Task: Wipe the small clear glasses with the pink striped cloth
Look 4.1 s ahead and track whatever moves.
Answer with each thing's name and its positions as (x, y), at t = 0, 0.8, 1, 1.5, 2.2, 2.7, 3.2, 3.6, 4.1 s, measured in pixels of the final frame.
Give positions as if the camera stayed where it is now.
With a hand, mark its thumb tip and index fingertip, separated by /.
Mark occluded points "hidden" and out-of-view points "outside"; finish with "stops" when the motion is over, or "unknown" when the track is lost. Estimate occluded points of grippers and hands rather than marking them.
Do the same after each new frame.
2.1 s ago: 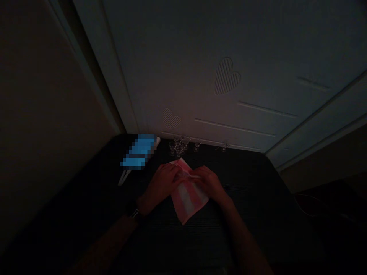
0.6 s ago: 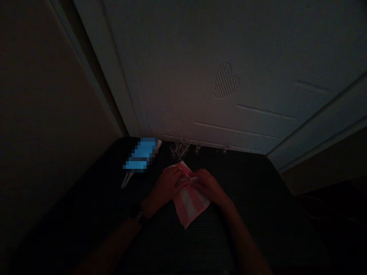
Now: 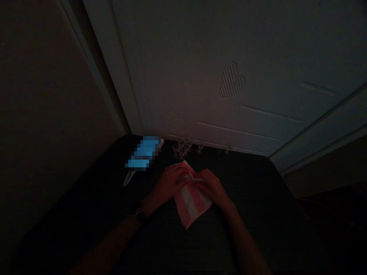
pink and white striped cloth: (189, 194) (189, 194) (191, 192) (192, 188) stops
small clear glass: (190, 179) (195, 177) (203, 170) (210, 170) (198, 175) (197, 179) (195, 178) (193, 181) (192, 181)
left hand: (188, 179)/(191, 177) (189, 180)/(193, 174) (183, 179)/(189, 173) (181, 178)/(187, 173) (175, 173)/(179, 167) (174, 173)/(179, 165) (186, 180)/(192, 174) (193, 187)/(195, 178) (192, 187)/(196, 178)
right hand: (194, 185)/(193, 180) (196, 183)/(193, 179) (203, 175)/(202, 174) (208, 172)/(206, 170) (201, 178)/(197, 174) (199, 180)/(193, 176) (193, 183)/(195, 181) (189, 187)/(189, 181) (189, 187)/(190, 182)

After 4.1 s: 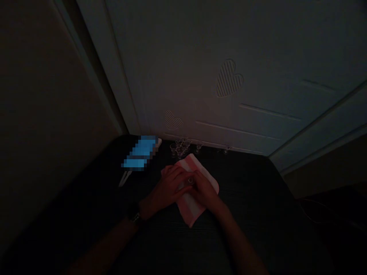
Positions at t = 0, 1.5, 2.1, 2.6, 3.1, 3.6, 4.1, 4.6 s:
small clear glass: (190, 181) (188, 176) (190, 177) (194, 176) (192, 178) (192, 178) (188, 179) (196, 173)
left hand: (190, 187)/(194, 178) (188, 182)/(189, 172) (188, 183)/(193, 173) (186, 188)/(191, 171) (185, 184)/(193, 174) (184, 183)/(191, 176) (184, 182)/(191, 176) (182, 180)/(189, 176)
right hand: (187, 187)/(187, 182) (192, 182)/(192, 181) (187, 187)/(188, 175) (191, 182)/(191, 176) (190, 184)/(189, 179) (187, 185)/(188, 180) (187, 188)/(185, 182) (195, 178)/(194, 174)

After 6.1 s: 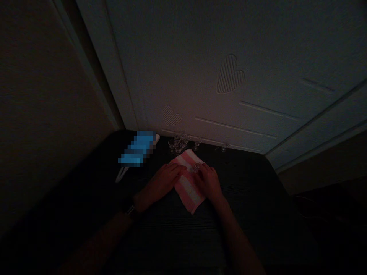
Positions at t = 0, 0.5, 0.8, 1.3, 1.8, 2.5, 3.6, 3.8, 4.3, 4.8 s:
small clear glass: (194, 169) (189, 172) (192, 171) (187, 172) (192, 172) (194, 170) (191, 172) (190, 173) (194, 174) (195, 174)
left hand: (181, 175)/(188, 171) (181, 176)/(185, 173) (184, 179)/(187, 173) (184, 180)/(187, 173) (185, 179)/(190, 172) (181, 176)/(184, 168) (179, 174)/(175, 176) stops
right hand: (195, 173)/(194, 169) (189, 178)/(189, 173) (189, 177)/(189, 173) (186, 180)/(186, 167) (198, 170)/(196, 168) (199, 169)/(200, 170) (193, 176)/(193, 170) (190, 178)/(189, 167) (195, 176)/(194, 172) (197, 177)/(196, 174)

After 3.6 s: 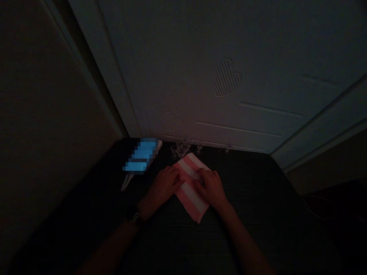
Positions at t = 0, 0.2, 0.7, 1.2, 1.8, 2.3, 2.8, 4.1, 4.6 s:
small clear glass: (195, 176) (194, 177) (199, 178) (199, 178) (197, 181) (205, 174) (202, 173) (203, 173) (192, 183)
left hand: (183, 179)/(179, 181) (184, 179)/(180, 180) (183, 180)/(180, 180) (184, 180)/(180, 181) (180, 178)/(181, 178) (180, 175)/(182, 176) (180, 175)/(182, 176) (180, 176)/(182, 176) (183, 178)/(187, 178)
right hand: (197, 180)/(197, 174) (194, 182)/(193, 171) (199, 180)/(198, 176) (201, 180)/(200, 178) (196, 183)/(194, 176) (204, 177)/(200, 171) (203, 176)/(198, 168) (203, 176)/(198, 170) (195, 182)/(189, 176)

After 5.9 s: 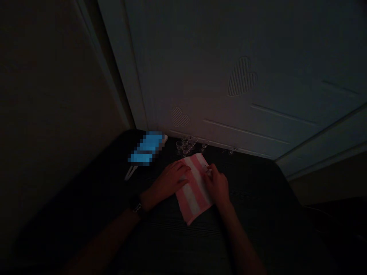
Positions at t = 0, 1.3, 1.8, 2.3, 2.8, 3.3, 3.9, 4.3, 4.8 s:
small clear glass: (209, 173) (210, 173) (207, 173) (196, 178) (209, 173) (194, 176) (208, 172) (197, 175) (196, 176)
right hand: (206, 174)/(207, 171) (206, 174)/(208, 171) (204, 175)/(205, 171) (193, 182)/(194, 178) (206, 173)/(207, 171) (193, 182)/(192, 173) (206, 172)/(205, 169) (196, 180)/(193, 176) (196, 182)/(194, 174)

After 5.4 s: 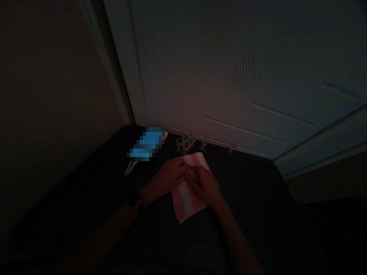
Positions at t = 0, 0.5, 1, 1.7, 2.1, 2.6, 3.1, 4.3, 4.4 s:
pink and white striped cloth: (190, 186) (190, 187) (189, 188) (191, 186) (190, 188) (190, 189) (193, 193) (194, 188) (193, 189)
small clear glass: (193, 174) (195, 176) (205, 172) (209, 170) (206, 169) (204, 171) (197, 174) (211, 170) (207, 174)
left hand: (187, 177)/(191, 173) (188, 180)/(190, 166) (188, 181)/(190, 167) (188, 185)/(192, 168) (185, 176)/(189, 168) (186, 175)/(189, 173) (188, 180)/(191, 177) stops
right hand: (191, 182)/(191, 171) (191, 181)/(191, 177) (203, 173)/(205, 170) (205, 174)/(206, 171) (204, 172)/(205, 168) (201, 175)/(201, 172) (195, 177)/(194, 176) (216, 168)/(213, 171) (206, 172)/(208, 173)

